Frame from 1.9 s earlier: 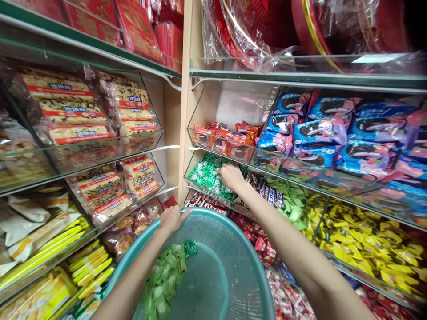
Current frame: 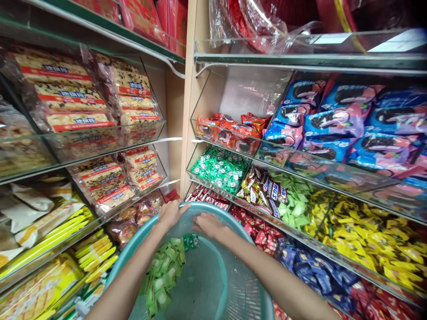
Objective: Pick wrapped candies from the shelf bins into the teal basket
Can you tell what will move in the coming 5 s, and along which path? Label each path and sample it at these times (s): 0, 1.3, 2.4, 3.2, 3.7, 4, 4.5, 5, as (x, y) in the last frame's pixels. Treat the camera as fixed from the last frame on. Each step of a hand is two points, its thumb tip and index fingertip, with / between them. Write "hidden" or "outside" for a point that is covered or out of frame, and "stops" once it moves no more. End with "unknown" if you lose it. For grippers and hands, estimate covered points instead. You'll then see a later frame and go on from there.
green and white wrapped candy: hidden hidden hidden hidden hidden (207, 197) (195, 239) hidden
right hand: (194, 228)/(196, 227) (210, 174)/(212, 176) (198, 231)/(196, 232) (228, 179)/(229, 183) (229, 174)/(232, 177) (210, 196)/(211, 199) (194, 233)/(194, 238) (202, 188)/(202, 194)

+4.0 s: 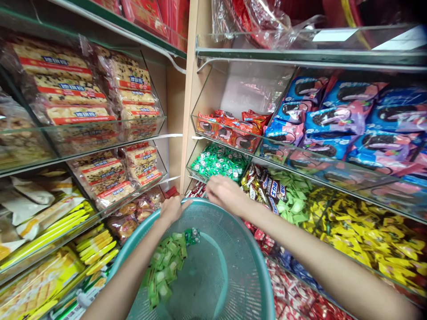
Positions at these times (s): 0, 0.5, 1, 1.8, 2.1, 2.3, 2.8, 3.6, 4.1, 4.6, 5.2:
green and white wrapped candy: (206, 193) (195, 235) hidden hidden hidden hidden hidden hidden hidden hidden hidden
green and white wrapped candy: hidden hidden hidden hidden (204, 182) (191, 226) (187, 235) hidden hidden hidden hidden
green and white wrapped candy: hidden hidden hidden hidden hidden hidden hidden hidden hidden (220, 166) (198, 233)
right hand: (209, 192)/(210, 195) (193, 229)/(193, 233) (202, 184)/(202, 190) (218, 161)/(219, 163) (208, 178)/(206, 184) (195, 223)/(194, 227) (189, 233)/(191, 236) (208, 180)/(207, 182) (221, 171)/(224, 168) (222, 164)/(221, 168) (202, 234)/(203, 242)

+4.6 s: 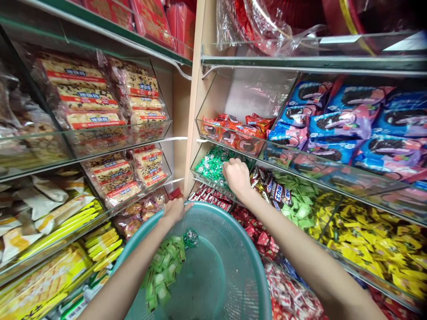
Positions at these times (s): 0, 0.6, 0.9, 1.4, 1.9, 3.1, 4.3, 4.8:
green and white wrapped candy: (223, 169) (201, 235) (200, 241) (202, 239) (202, 240) hidden hidden hidden
green and white wrapped candy: hidden hidden hidden hidden hidden hidden (224, 180) (210, 196)
right hand: (226, 167)/(225, 170) (205, 236)/(206, 244) (204, 240)/(205, 249) (203, 213)/(207, 216) (228, 180)/(227, 182) (203, 240)/(201, 241) (224, 177)/(227, 175) (208, 186)/(210, 194)

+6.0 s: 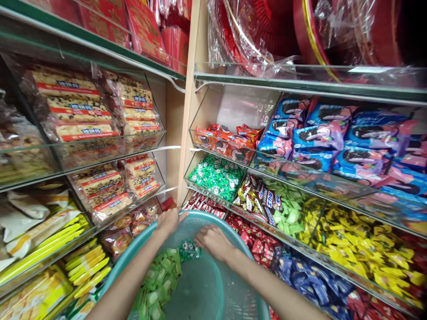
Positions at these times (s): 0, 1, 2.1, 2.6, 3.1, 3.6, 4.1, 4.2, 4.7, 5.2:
teal plastic basket: (187, 270) (186, 265) (184, 280) (184, 274) (184, 269) (185, 271) (185, 276) (185, 276) (183, 278) (184, 272)
green and white wrapped candy: hidden (219, 181) (195, 244) (195, 244) hidden hidden hidden hidden hidden hidden
green and white wrapped candy: hidden hidden hidden hidden hidden hidden (214, 182) (210, 185) (188, 245) hidden
right hand: (196, 239)/(200, 242) (221, 176)/(222, 177) (194, 240)/(198, 248) (196, 239)/(199, 245) (201, 205)/(201, 205) (214, 186)/(219, 178) (216, 182)/(220, 176) (208, 184)/(212, 180) (193, 238)/(192, 227) (187, 225)/(188, 219)

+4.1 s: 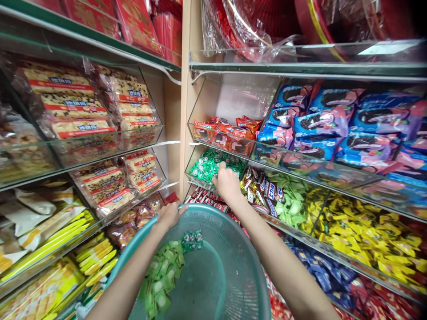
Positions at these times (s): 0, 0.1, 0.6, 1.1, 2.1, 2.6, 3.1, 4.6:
green and white wrapped candy: (215, 176) (211, 179) (192, 238) hidden hidden hidden hidden hidden
green and white wrapped candy: hidden hidden hidden hidden (217, 181) (190, 204) (186, 258) (190, 255)
right hand: (217, 176)/(220, 170) (209, 178)/(213, 174) (196, 231)/(195, 221) (189, 219)/(191, 213) (221, 178)/(219, 180) (196, 201)/(197, 206) (193, 253)/(195, 257) (213, 176)/(217, 177)

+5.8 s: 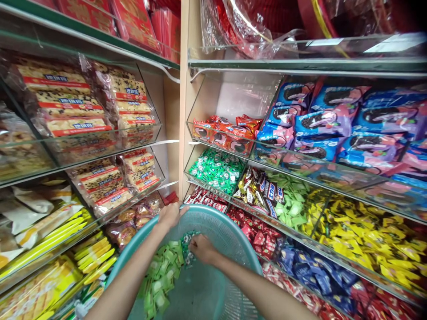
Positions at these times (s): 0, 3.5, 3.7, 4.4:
teal plastic basket: (188, 268) (178, 266) (182, 263) (181, 263)
green and white wrapped candy: (187, 261) (177, 268) (181, 266) (180, 263)
green and white wrapped candy: (191, 254) (182, 262) (187, 260) (186, 259)
left hand: (189, 206)/(183, 208) (173, 212)/(168, 213) (179, 210)/(174, 212) (177, 208)/(172, 211)
right hand: (193, 247)/(192, 253) (199, 196)/(198, 199) (200, 201)/(198, 203) (198, 176)/(189, 171)

